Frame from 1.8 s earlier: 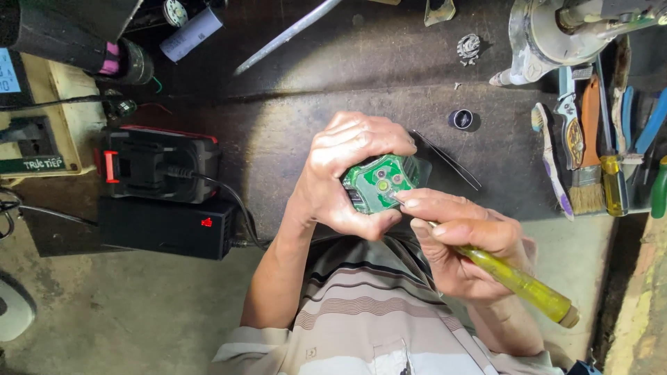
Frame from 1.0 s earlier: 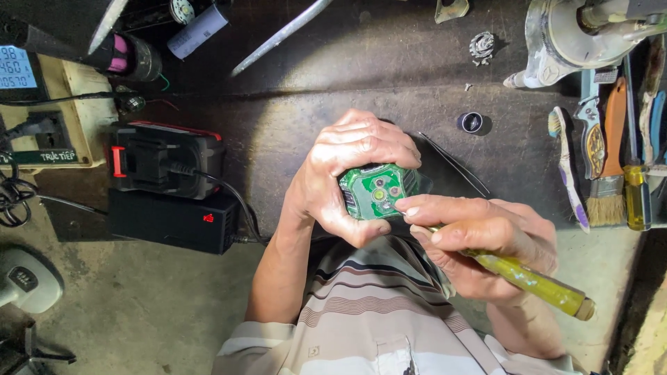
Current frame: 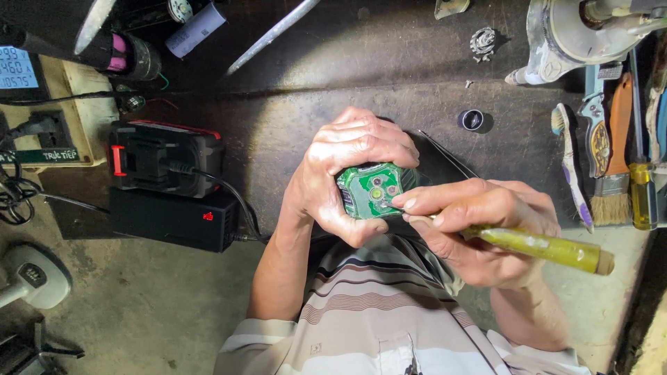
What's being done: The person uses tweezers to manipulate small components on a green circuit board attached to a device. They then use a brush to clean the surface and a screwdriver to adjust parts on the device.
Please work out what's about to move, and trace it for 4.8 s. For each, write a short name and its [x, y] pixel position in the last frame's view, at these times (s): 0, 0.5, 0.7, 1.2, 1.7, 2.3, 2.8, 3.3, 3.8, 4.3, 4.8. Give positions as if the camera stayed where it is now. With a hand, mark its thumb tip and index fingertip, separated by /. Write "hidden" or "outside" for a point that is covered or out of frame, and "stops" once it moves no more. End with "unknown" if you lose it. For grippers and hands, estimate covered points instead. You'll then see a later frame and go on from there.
yellow-handled screwdriver: [505, 239] [501, 240] [503, 238] [497, 258] [505, 240] [506, 237] [495, 260] [501, 260] [498, 261] [500, 266] [555, 239]
right hand: [416, 226]/[442, 225] [427, 229]/[444, 225] [419, 225]/[445, 224] [425, 243]/[442, 237] [419, 226]/[448, 223] [419, 226]/[448, 220] [412, 231]/[441, 241] [421, 232]/[446, 235] [417, 235]/[442, 239] [419, 234]/[447, 241] [497, 233]/[528, 226]

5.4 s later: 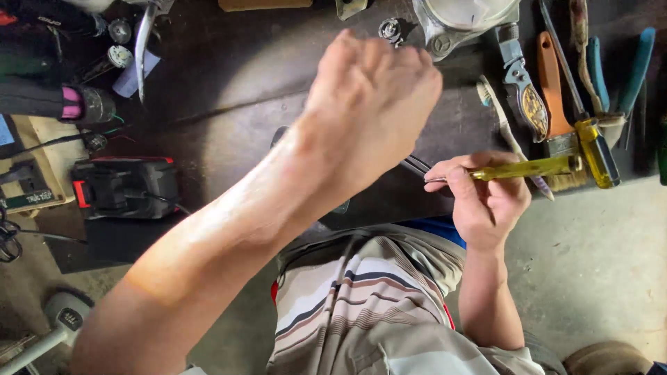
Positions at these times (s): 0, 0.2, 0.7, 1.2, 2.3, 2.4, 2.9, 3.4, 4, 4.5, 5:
yellow-handled screwdriver: [503, 172] [506, 177] [494, 178] [486, 184] [478, 193] [477, 193] [479, 194] [475, 193] [480, 193] [478, 191] [478, 187]
left hand: [409, 102]/[408, 86] [396, 116]/[400, 117] [294, 199]/[282, 171] [299, 212]/[299, 226] [302, 251]/[293, 248] [302, 252]/[293, 248] [298, 260]/[294, 247] [297, 266]/[300, 245] [305, 271]/[318, 244] [307, 272]/[331, 245] [300, 256]/[326, 243]
right hand: [457, 166]/[468, 164] [454, 166]/[462, 169] [446, 166]/[448, 171] [467, 178]/[469, 182] [490, 187]/[480, 193] [489, 187]/[479, 193] [491, 191]/[480, 195] [486, 189]/[478, 189] [492, 189]/[483, 191] [490, 185]/[480, 187] [490, 182]/[481, 191]

